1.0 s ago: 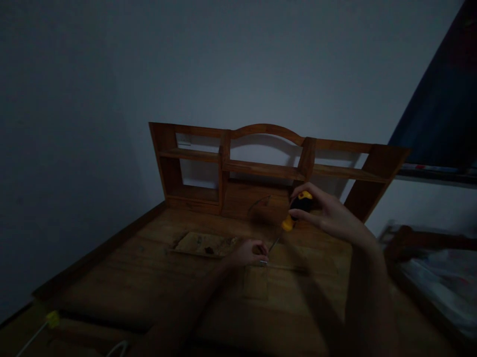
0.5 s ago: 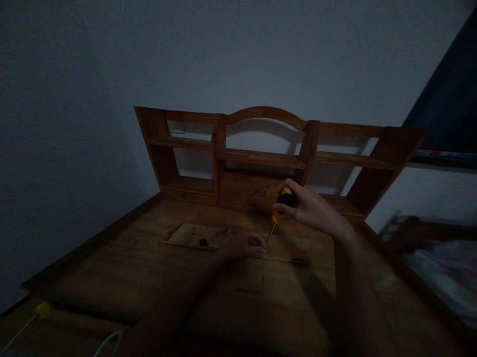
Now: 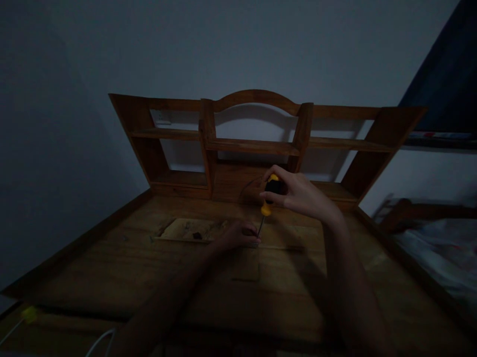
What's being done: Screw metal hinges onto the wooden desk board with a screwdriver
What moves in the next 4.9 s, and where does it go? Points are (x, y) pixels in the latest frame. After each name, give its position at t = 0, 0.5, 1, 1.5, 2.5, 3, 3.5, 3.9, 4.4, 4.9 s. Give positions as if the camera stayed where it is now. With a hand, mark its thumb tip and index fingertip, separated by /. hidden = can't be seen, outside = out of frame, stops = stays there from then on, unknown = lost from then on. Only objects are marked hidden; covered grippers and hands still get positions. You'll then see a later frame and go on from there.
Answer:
yellow and black screwdriver: (267, 207) (267, 207) (267, 208) (266, 208) (264, 208) (262, 209) (260, 210) stops
right hand: (265, 195)/(266, 183) (264, 194)/(265, 184) (262, 196)/(263, 185) (264, 196)/(264, 186) (259, 197)/(261, 184) (254, 197)/(251, 177) (254, 197)/(251, 180) (257, 191)/(253, 179) stops

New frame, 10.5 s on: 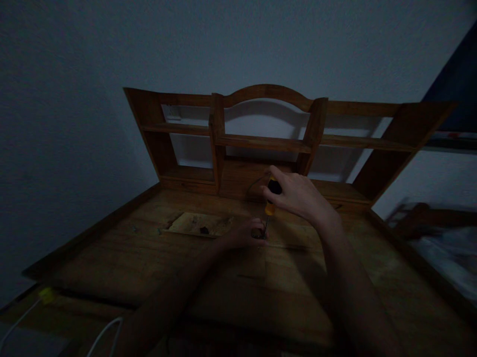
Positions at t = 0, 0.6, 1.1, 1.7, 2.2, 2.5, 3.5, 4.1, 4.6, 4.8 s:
left hand: (269, 245)/(268, 239) (269, 246)/(267, 239) (268, 248)/(268, 238) (270, 246)/(268, 238) (270, 246)/(268, 238) (269, 246)/(268, 237) (268, 247)/(269, 237) (268, 247)/(269, 236) (268, 248)/(271, 231) (267, 246)/(272, 228)

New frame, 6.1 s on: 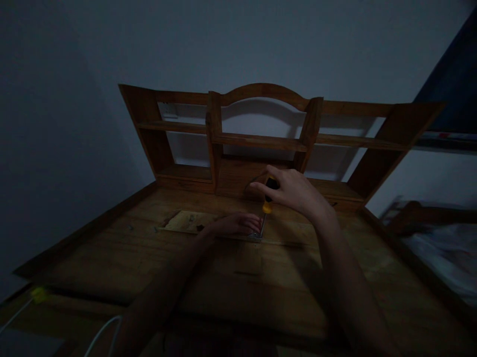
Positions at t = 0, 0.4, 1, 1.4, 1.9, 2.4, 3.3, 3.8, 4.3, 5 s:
right hand: (260, 184)/(263, 180) (262, 182)/(260, 182) (257, 183)/(265, 181) (262, 185)/(261, 179) (263, 187)/(261, 179) (263, 185)/(262, 184) (265, 185)/(261, 178) (265, 188)/(265, 183) (267, 191)/(263, 183) (264, 187)/(265, 184)

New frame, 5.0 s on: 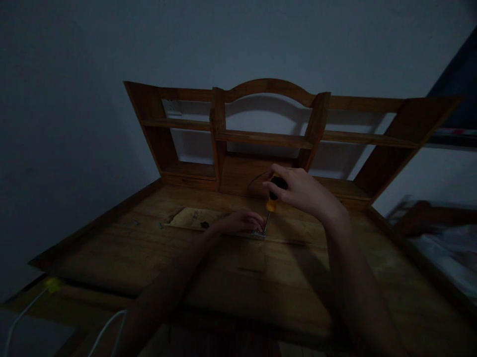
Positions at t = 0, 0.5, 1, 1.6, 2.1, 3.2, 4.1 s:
right hand: (268, 185)/(269, 181) (265, 184)/(272, 180) (264, 179)/(271, 178) (266, 185)/(262, 179) (266, 180)/(265, 178) (266, 180)/(266, 179) (266, 181)/(260, 174)

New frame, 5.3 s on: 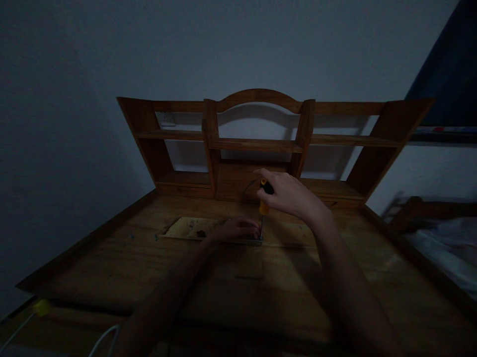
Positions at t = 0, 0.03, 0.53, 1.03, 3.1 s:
right hand: (261, 190)/(255, 176) (261, 190)/(255, 175) (261, 190)/(254, 169) (261, 188)/(256, 170) (301, 187)/(284, 160)

